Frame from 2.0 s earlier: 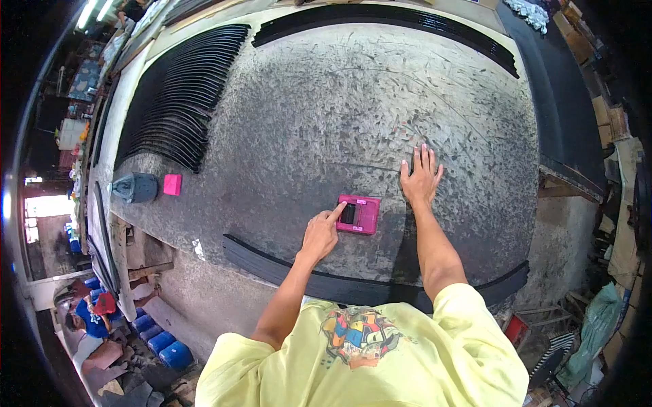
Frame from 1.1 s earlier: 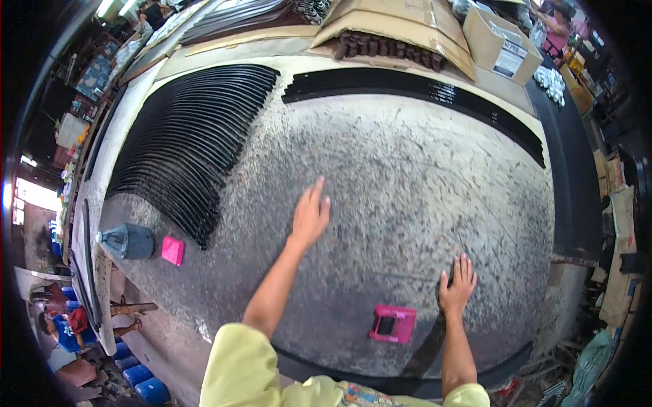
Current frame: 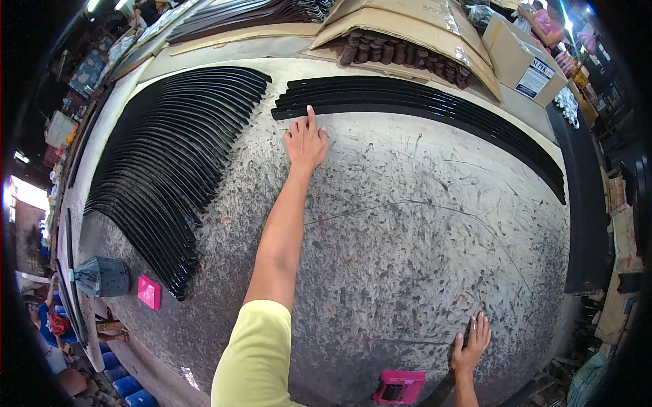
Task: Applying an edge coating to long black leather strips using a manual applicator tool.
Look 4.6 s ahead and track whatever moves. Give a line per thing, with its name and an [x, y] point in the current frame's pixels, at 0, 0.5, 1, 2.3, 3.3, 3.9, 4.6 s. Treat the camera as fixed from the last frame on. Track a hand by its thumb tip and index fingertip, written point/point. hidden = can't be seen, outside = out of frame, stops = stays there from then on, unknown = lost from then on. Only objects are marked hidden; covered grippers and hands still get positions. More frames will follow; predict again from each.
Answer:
long black leather strip: hidden hidden hidden hidden hidden outside [432, 406]
left hand: [324, 129]/[309, 107] [322, 130]/[308, 109] [325, 130]/[312, 108] [189, 361]/[202, 354] [192, 383]/[204, 365] [253, 382]/[249, 368] outside/[379, 405]
right hand: [460, 334]/[474, 317] [461, 335]/[474, 318] [461, 333]/[475, 317] [460, 362]/[467, 349] outside/[437, 403] outside/[424, 404] [440, 400]/[446, 385]

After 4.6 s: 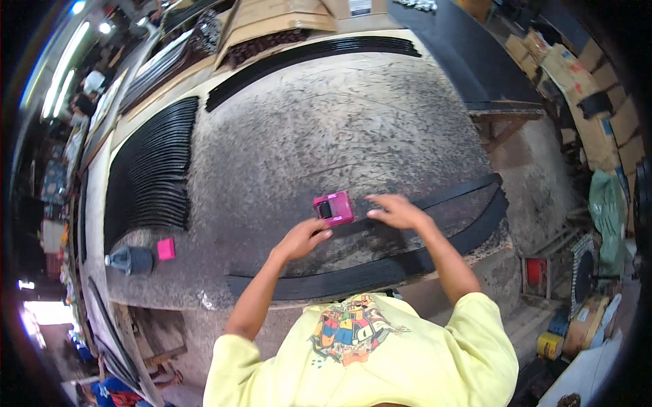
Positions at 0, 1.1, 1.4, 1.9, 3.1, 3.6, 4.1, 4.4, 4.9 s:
long black leather strip: [372, 220] [363, 204] [349, 207] [281, 227] [359, 145] [472, 127] [467, 168] [410, 180] [309, 215]
left hand: [328, 234]/[324, 232] [282, 227]/[284, 222] [295, 225]/[299, 217] [193, 263]/[191, 258] [229, 245]/[225, 242] [347, 181]/[342, 177] [332, 203]/[330, 198] [282, 227]/[283, 221] [206, 274]/[207, 268]
right hand: [375, 212]/[373, 199] [341, 214]/[331, 203] [340, 214]/[328, 203] [348, 212]/[333, 203] [571, 97]/[559, 70] unknown

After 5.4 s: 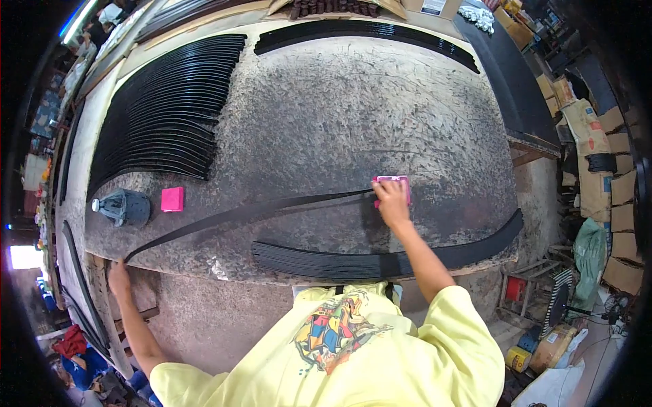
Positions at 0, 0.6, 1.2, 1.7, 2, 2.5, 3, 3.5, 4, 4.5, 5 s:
long black leather strip: [250, 211] [338, 137] [396, 95] [392, 98] [397, 97] [389, 57] [400, 50] [410, 43] [420, 45] [412, 42] [380, 38]
left hand: [118, 271]/[116, 264] [152, 224]/[151, 216] [294, 124]/[285, 125] [260, 153]/[257, 152] [333, 140]/[329, 128] [366, 78]/[361, 65] unknown
right hand: [378, 194]/[370, 182] [418, 166]/[418, 158] [455, 151]/[451, 145] [465, 149]/[464, 154] [428, 140]/[432, 129] [404, 85]/[408, 75] unknown

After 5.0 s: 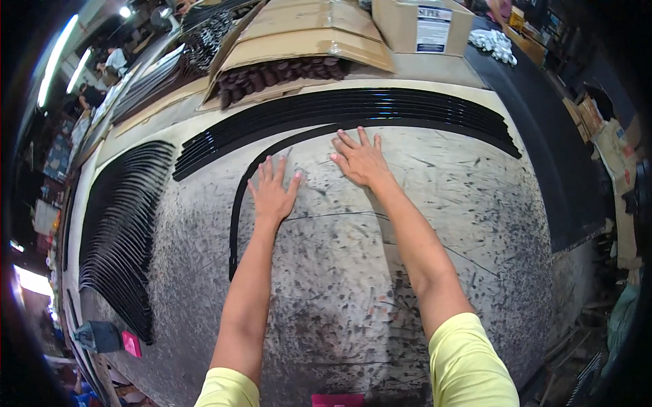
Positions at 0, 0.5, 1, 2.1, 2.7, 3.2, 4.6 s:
long black leather strip: [346, 125] [314, 125] [277, 134] hidden hidden hidden hidden
long black leather strip: hidden hidden hidden outside outside [368, 403] [358, 402]
left hand: [299, 177]/[280, 160] [261, 171]/[250, 154] [208, 191]/[197, 178] outside outside/[227, 403] outside/[334, 399] [267, 399]/[269, 394]

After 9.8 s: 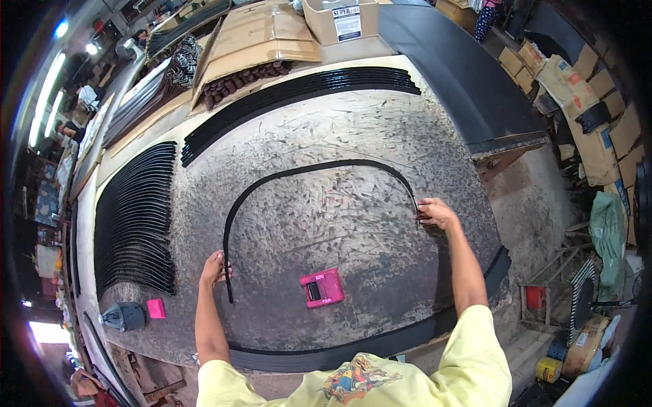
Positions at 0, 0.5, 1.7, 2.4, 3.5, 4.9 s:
long black leather strip: [311, 167] [297, 171] [320, 94] [336, 90] [277, 108] [301, 97]
left hand: [220, 253]/[224, 250] [273, 216]/[267, 202] [280, 131]/[272, 119] [271, 132]/[262, 125] [246, 148]/[235, 139] [287, 126]/[275, 115]
right hand: [417, 206]/[415, 205] [349, 197]/[352, 180] [383, 107]/[393, 99] [414, 98]/[432, 94] unknown

